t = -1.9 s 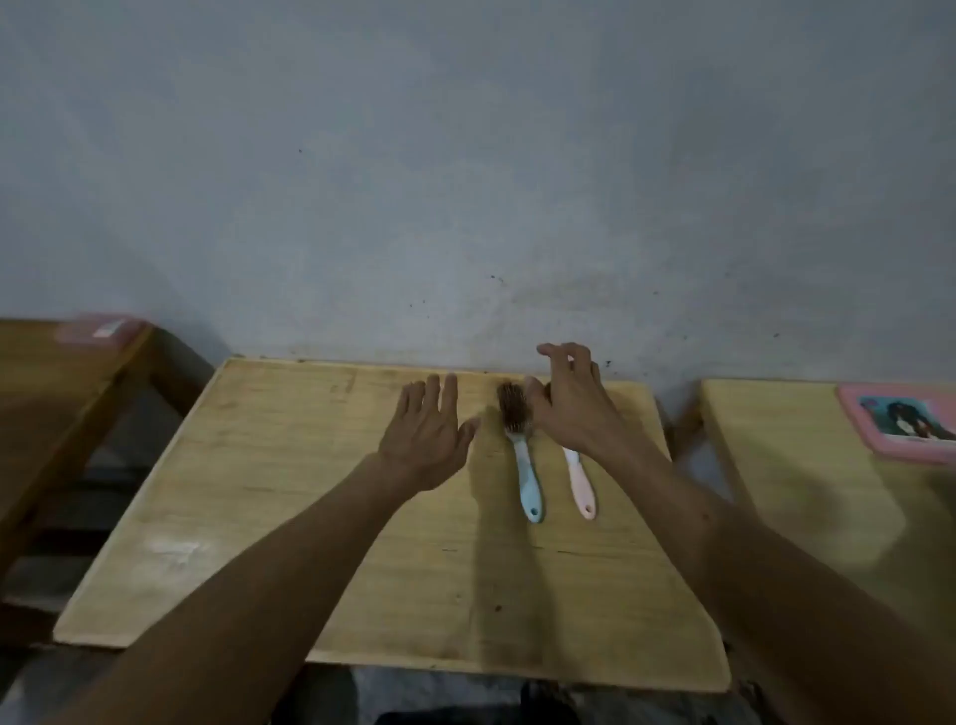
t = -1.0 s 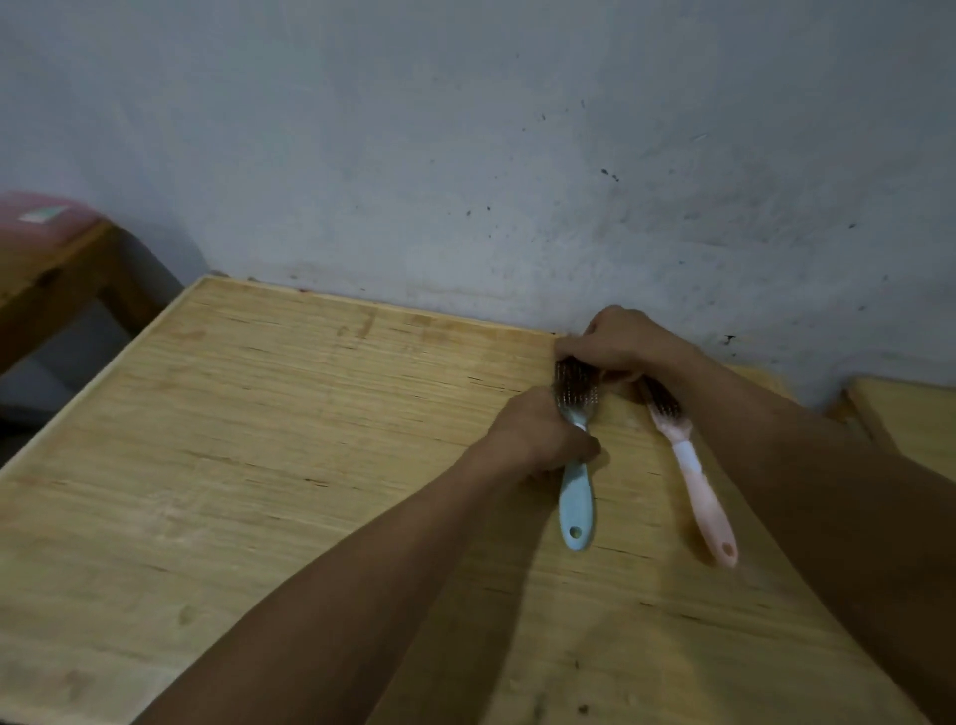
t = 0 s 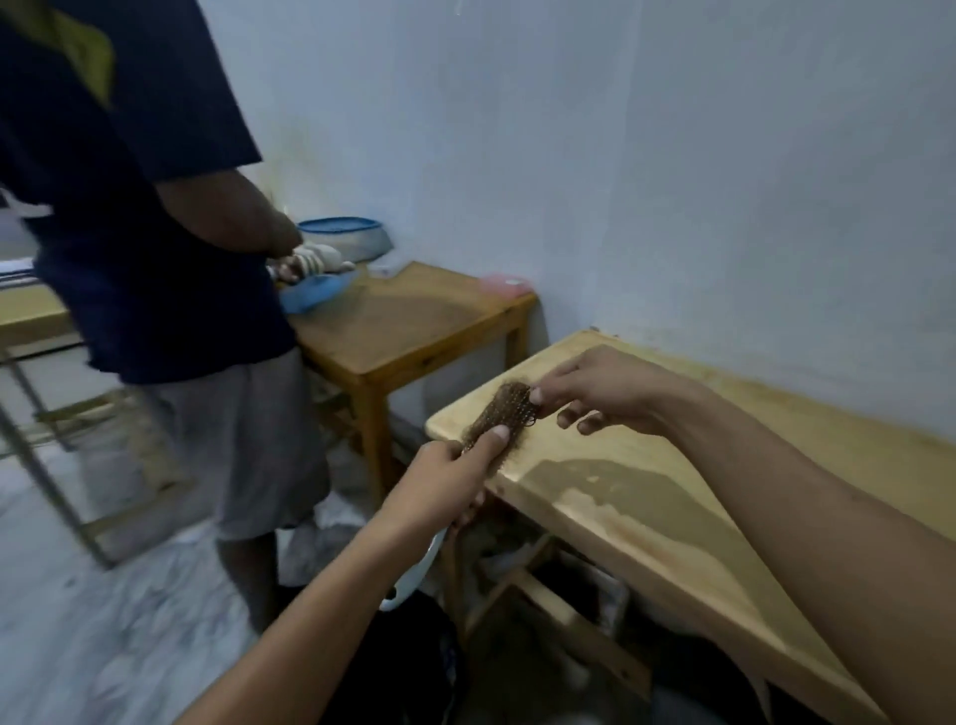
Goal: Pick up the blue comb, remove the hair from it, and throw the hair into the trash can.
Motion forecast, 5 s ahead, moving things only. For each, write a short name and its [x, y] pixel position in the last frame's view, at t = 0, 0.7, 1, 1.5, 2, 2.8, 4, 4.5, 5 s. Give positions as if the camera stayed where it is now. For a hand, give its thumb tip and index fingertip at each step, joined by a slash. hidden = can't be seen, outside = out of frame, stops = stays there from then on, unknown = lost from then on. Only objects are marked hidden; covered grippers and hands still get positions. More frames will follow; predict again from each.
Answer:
light blue hairbrush: [463, 478] [266, 620] [266, 639] [247, 689] [292, 626] [290, 634] [275, 615] [244, 625] [273, 596]
clump of brown hair: [505, 414] [289, 569] [288, 588] [265, 641] [307, 579] [302, 582] [297, 567] [300, 579] [305, 559]
left hand: [502, 423]/[493, 471] [279, 587]/[277, 642] [283, 604]/[266, 663] [258, 654]/outside [306, 594]/[301, 635] [293, 611]/[294, 643] [285, 595]/[275, 625] [245, 606]/[242, 642] [267, 570]/[280, 613]
right hand: [536, 398]/[535, 406] [327, 526]/[329, 541] [330, 535]/[326, 550] [371, 487]/[373, 501] [371, 523]/[370, 532] [346, 535]/[354, 555] [322, 513]/[338, 538] [346, 543]/[357, 563] [300, 563]/[315, 578]

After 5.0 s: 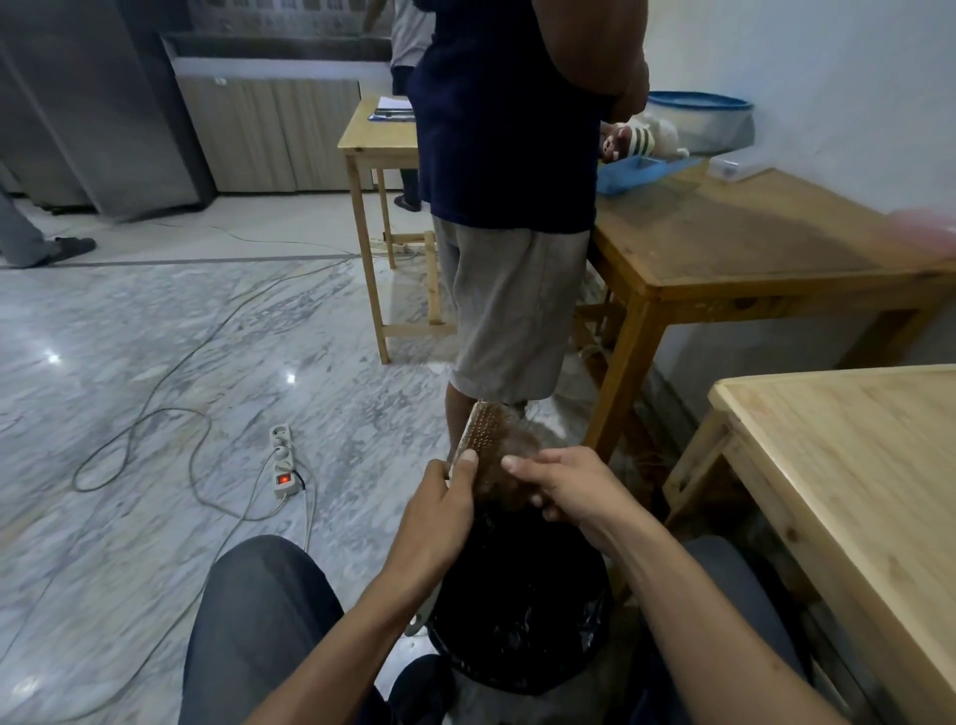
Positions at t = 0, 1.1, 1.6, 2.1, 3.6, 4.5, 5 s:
light blue hairbrush: [465, 469] [455, 438] [460, 432] [448, 402] [472, 443] [453, 456] [468, 459]
clump of brown hair: [505, 456] [524, 525] [575, 538] [578, 574] hidden hidden hidden
left hand: [469, 444]/[465, 487] [454, 404]/[455, 445] [453, 404]/[460, 441] [445, 364]/[451, 407] [476, 456]/[488, 443] [453, 463]/[459, 457] [472, 469]/[476, 469]
right hand: [498, 455]/[506, 478] [504, 482]/[514, 501] [554, 513]/[570, 512] [569, 553]/[581, 552] [542, 471]/[541, 431] [555, 459]/[546, 460] [531, 446]/[521, 467]

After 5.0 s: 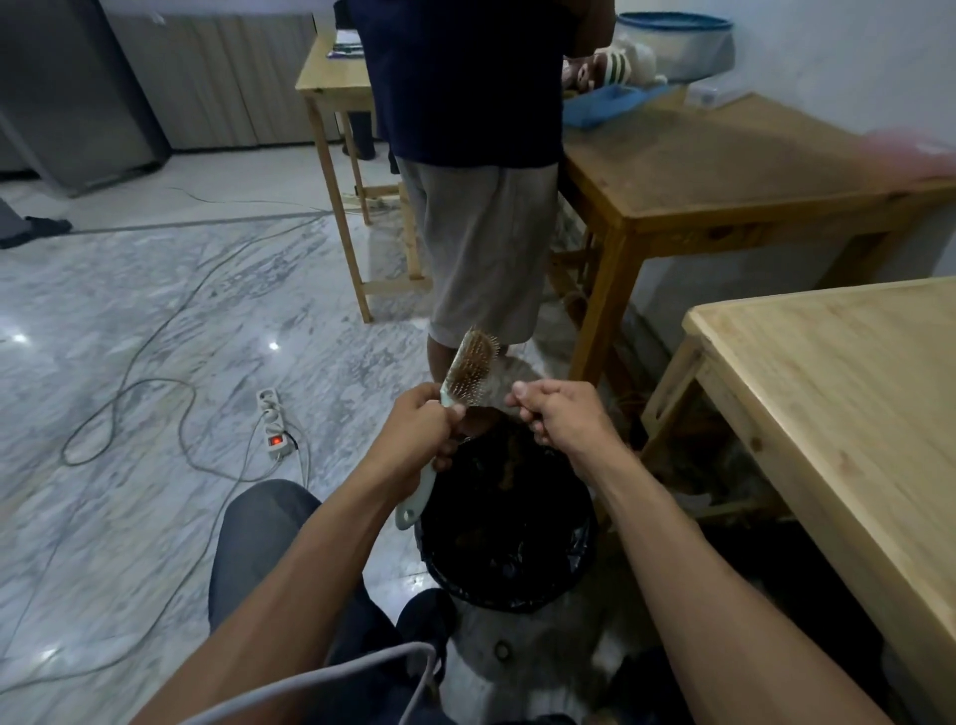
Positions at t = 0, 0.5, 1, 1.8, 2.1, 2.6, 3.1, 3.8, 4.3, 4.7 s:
light blue hairbrush: [454, 399] [439, 414] [476, 387] [433, 377] [456, 378] [446, 389] [467, 389] [452, 389] [409, 364] [458, 379]
left hand: [458, 408]/[461, 407] [441, 418]/[443, 414] [477, 396]/[486, 385] [440, 385]/[438, 383] [470, 390]/[469, 382] [447, 363]/[455, 391] [478, 372]/[479, 401] [457, 364]/[461, 387] [415, 332]/[420, 354] [471, 361]/[470, 384]
right hand: [514, 383]/[505, 403] [547, 369]/[536, 390] [523, 363]/[518, 368] [519, 446]/[517, 428] [525, 369]/[521, 378] [520, 393]/[518, 405] [514, 384]/[514, 397] [538, 388]/[541, 401] [525, 433]/[515, 439] [544, 412]/[533, 392]

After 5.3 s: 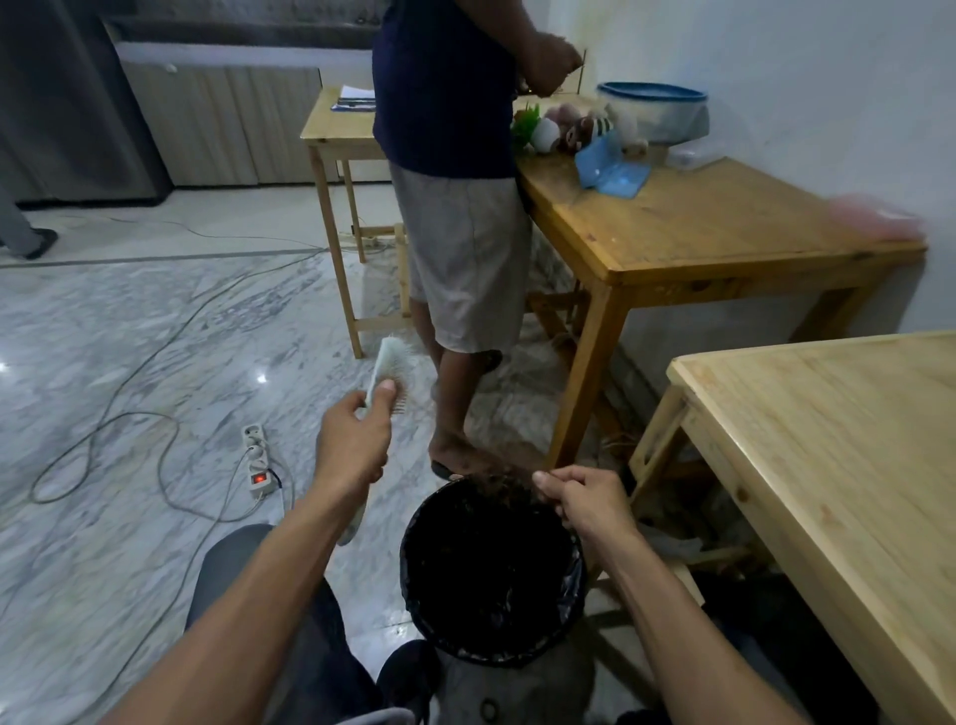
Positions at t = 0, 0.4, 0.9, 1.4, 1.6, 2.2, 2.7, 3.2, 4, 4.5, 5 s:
light blue hairbrush: [379, 410] [455, 436] [427, 430] [387, 444] [411, 439] [437, 428] [448, 427] [477, 430] [452, 435] [475, 429] [428, 415]
left hand: [387, 375]/[386, 402] [450, 417]/[458, 458] [423, 440]/[428, 439] [384, 450]/[396, 442] [406, 452]/[413, 447] [428, 440]/[444, 441] [439, 435]/[450, 443] [464, 428]/[480, 430] [428, 449]/[451, 410] [456, 452]/[476, 420] [418, 440]/[429, 402]
right hand: [535, 471]/[536, 488] [509, 417]/[502, 412] [484, 452]/[481, 475] [525, 435]/[516, 458] [495, 486]/[497, 484] [493, 451]/[489, 459] [500, 469]/[490, 473] [502, 449]/[508, 420] [520, 430]/[511, 449] [483, 431]/[479, 439] [498, 464]/[502, 488]

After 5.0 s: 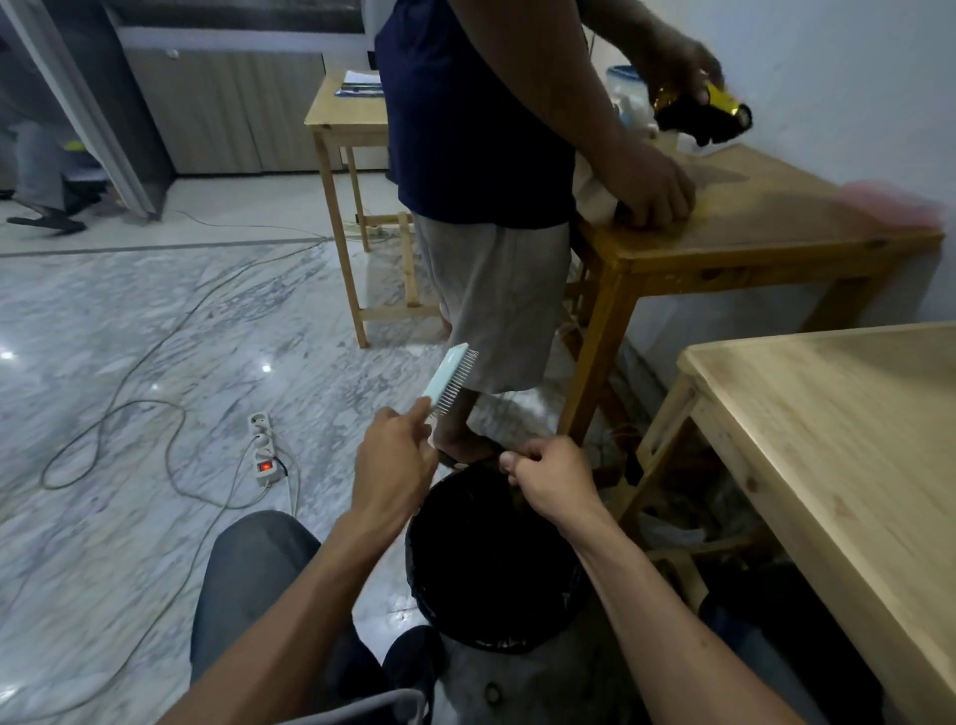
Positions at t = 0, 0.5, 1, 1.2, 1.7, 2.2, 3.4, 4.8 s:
light blue hairbrush: [435, 404] [455, 415] [490, 424] [492, 425] [448, 402] [444, 418] [451, 433] [444, 425]
left hand: [424, 428]/[435, 391] [438, 430]/[448, 411] [470, 437]/[481, 418] [466, 440]/[488, 419] [436, 426]/[442, 402] [422, 428]/[438, 420] [428, 440]/[445, 445] [434, 427]/[429, 429]
right hand: [505, 453]/[509, 477] [537, 492]/[509, 447] [495, 414]/[485, 421] [492, 423]/[486, 440] [502, 428]/[499, 451] [536, 461]/[511, 436] [536, 450]/[528, 463] [513, 454]/[506, 458]

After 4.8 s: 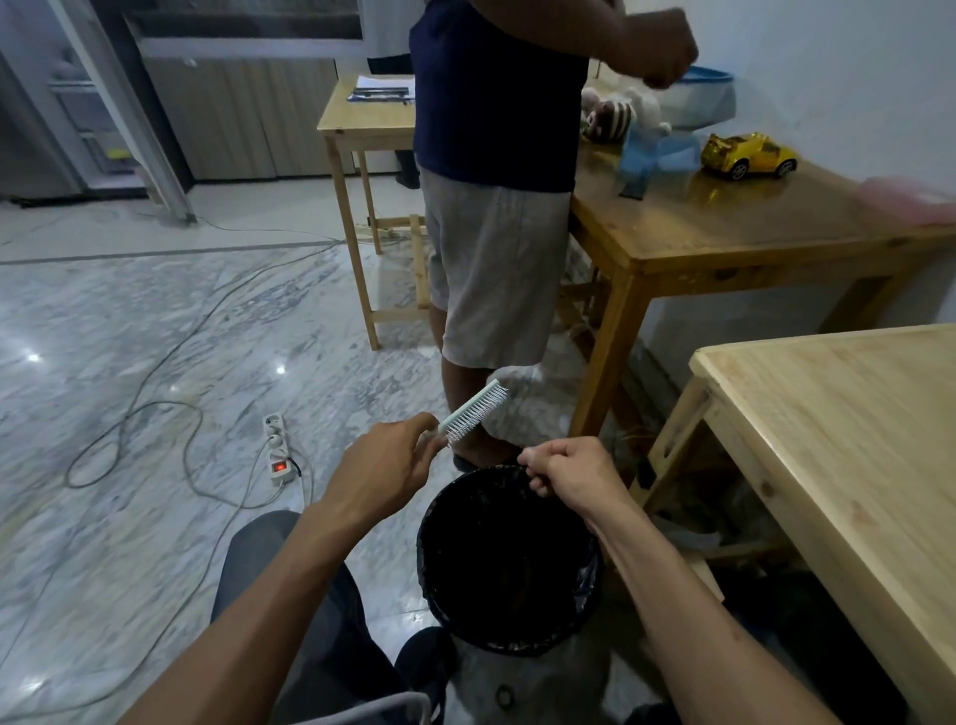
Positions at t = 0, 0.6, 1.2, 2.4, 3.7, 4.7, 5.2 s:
light blue hairbrush: [454, 428] [474, 427] [458, 416] [498, 429] [513, 444] [421, 419] [425, 422]
left hand: [445, 429]/[440, 431] [463, 427]/[461, 426] [449, 435]/[436, 431] [478, 448]/[463, 461] [469, 484]/[467, 464] [406, 439]/[393, 433] [379, 467]/[384, 442]
right hand: [524, 456]/[517, 460] [498, 444]/[495, 458] [508, 442]/[495, 445] [563, 378]/[551, 388] [565, 420]/[573, 431] [576, 441]/[571, 459] [545, 402]/[547, 437]

